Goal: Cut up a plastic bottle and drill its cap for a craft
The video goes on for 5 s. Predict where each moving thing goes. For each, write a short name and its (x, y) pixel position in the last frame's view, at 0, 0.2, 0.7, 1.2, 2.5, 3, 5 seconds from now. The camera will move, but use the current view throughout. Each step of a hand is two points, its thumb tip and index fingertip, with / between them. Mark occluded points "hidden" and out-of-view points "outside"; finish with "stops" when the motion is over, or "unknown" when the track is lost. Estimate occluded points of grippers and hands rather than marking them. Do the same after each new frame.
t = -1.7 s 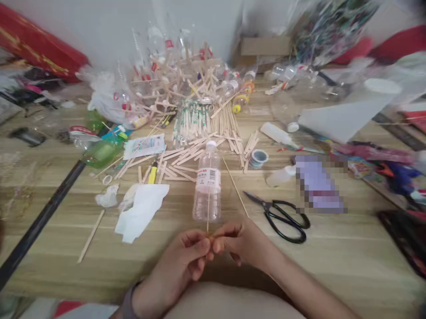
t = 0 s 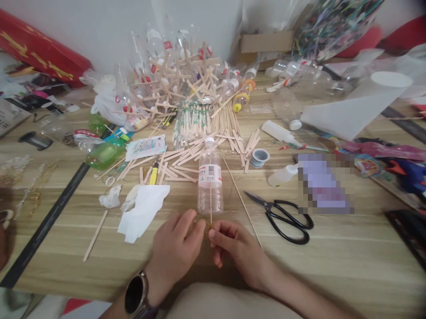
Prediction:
clear plastic bottle with skewer: (210, 179) (206, 175) (188, 184) (210, 169) (194, 176) (200, 179) (187, 196)
left hand: (195, 224)/(201, 225) (196, 227)/(199, 234) (201, 245)/(193, 258) (217, 233)/(213, 236) (215, 219)/(211, 229) (216, 224)/(212, 234) (178, 178)/(185, 175)
right hand: (207, 230)/(214, 244) (205, 234)/(210, 246) (202, 244)/(209, 257) (211, 237)/(211, 241) (210, 239)/(220, 251) (216, 223)/(223, 237) unknown

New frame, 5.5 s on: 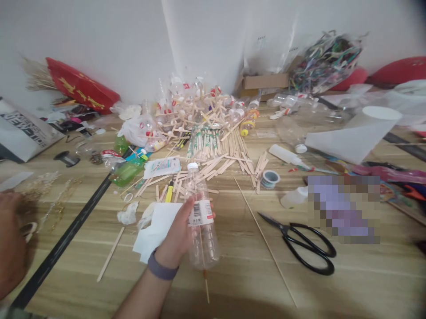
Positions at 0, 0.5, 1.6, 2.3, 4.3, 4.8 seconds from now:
clear plastic bottle with skewer: (201, 217) (175, 226) (182, 237) (189, 198) (181, 224) (181, 224)
thin tan string: hidden hidden (245, 223) (239, 231) hidden hidden
left hand: (195, 193)/(203, 197) (167, 192)/(195, 197) (192, 213)/(192, 204) (197, 215)/(194, 198) (240, 242)/(247, 237) (132, 201)/(134, 201)

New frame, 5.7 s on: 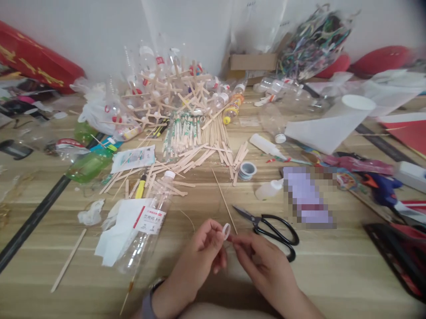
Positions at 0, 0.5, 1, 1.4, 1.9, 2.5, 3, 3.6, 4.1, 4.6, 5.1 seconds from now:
thin tan string: (192, 223) (196, 225) (212, 221) (207, 226) (205, 227) (204, 227) (203, 228) (203, 227) (203, 228) (199, 230) (198, 228)
small white plastic ring: (226, 231) (230, 240) (254, 241) (237, 244) (233, 247) (226, 240) (227, 244) (236, 258) (236, 257) (234, 252) (227, 240)
left hand: (227, 226)/(226, 239) (231, 235)/(227, 251) (223, 229)/(218, 243) (228, 241)/(223, 253) (235, 247)/(231, 257) (231, 242)/(230, 259) (231, 247)/(231, 261) (230, 259)/(235, 264) (228, 255)/(231, 260) (234, 254)/(229, 256) (232, 246)/(223, 248)
right hand: (237, 244)/(231, 246) (237, 241)/(234, 247) (240, 231)/(241, 235) (241, 238)/(224, 224) (239, 239)/(236, 249) (231, 241)/(228, 244) (239, 244)/(237, 253) (237, 239)/(236, 247) (227, 233)/(231, 242) (235, 232)/(235, 237) (234, 251)/(228, 253)

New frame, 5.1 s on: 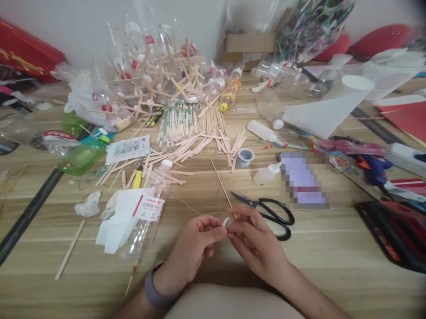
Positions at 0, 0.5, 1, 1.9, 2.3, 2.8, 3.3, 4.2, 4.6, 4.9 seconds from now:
small white plastic ring: (226, 222) (225, 223) (225, 223) (226, 226) (226, 228) hidden hidden hidden (223, 235) (224, 232)
left hand: (231, 228)/(222, 231) (219, 227)/(217, 236) (223, 226)/(228, 233) (222, 231)/(224, 238) (223, 233)/(221, 241) (218, 233)/(225, 235) (224, 236)/(225, 241) (226, 231)/(224, 236) (218, 224)/(218, 229) (218, 223)/(220, 227)
right hand: (233, 233)/(227, 235) (234, 235)/(226, 238) (231, 234)/(223, 240) (226, 231)/(223, 236) (232, 235)/(225, 235) (231, 231)/(231, 241) (233, 230)/(231, 235) (232, 230)/(229, 234) (241, 231)/(237, 237) (237, 237)/(233, 242)

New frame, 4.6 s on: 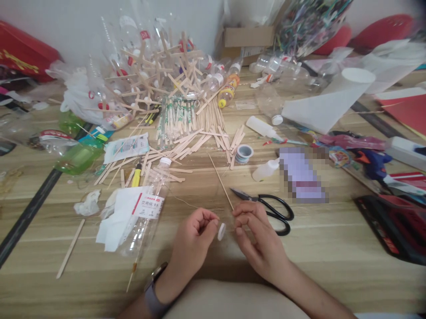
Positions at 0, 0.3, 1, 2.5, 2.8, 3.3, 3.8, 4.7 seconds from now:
thin tan string: (194, 207) (196, 208) (195, 209) (199, 206) (201, 208) (200, 209) (200, 207) (203, 213)
small white plastic ring: (222, 231) (223, 229) (221, 225) (230, 240) (233, 245) (235, 248) (235, 240) (234, 226)
left hand: (217, 220)/(217, 226) (217, 220)/(219, 223) (215, 218)/(223, 221) (222, 229)/(230, 235) (227, 236)/(230, 237) (230, 238)/(226, 238) (214, 229)/(223, 235) (218, 229)/(224, 235)
right hand: (240, 227)/(236, 233) (235, 233)/(232, 237) (233, 233)/(230, 238) (236, 221)/(233, 233) (233, 221)/(232, 231) (229, 223)/(229, 235) (224, 232)/(224, 235) (238, 220)/(238, 231)

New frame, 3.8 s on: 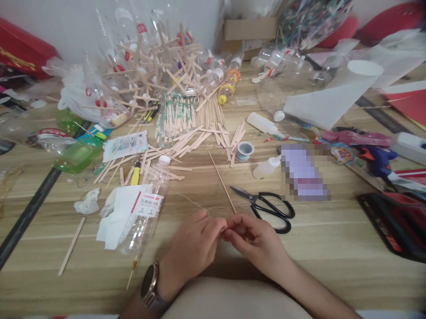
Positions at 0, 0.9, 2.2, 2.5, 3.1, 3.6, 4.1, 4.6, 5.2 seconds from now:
small white plastic ring: (235, 239) (234, 225) hidden (227, 239) (225, 239) (226, 242) (233, 242) (229, 237) (226, 230)
left hand: (215, 227)/(224, 234) (219, 228)/(225, 234) (224, 232)/(225, 240) (226, 235)/(225, 240) (224, 229)/(226, 238) (226, 229)/(225, 239) (222, 227)/(226, 238) (222, 229)/(217, 245) (220, 228)/(217, 246)
right hand: (224, 231)/(224, 234) (239, 218)/(239, 230) (236, 235)/(235, 239) (235, 236)/(235, 241) (236, 232)/(235, 238) (234, 234)/(234, 240) (230, 229)/(236, 237) (229, 228)/(234, 237) (232, 229)/(231, 238)

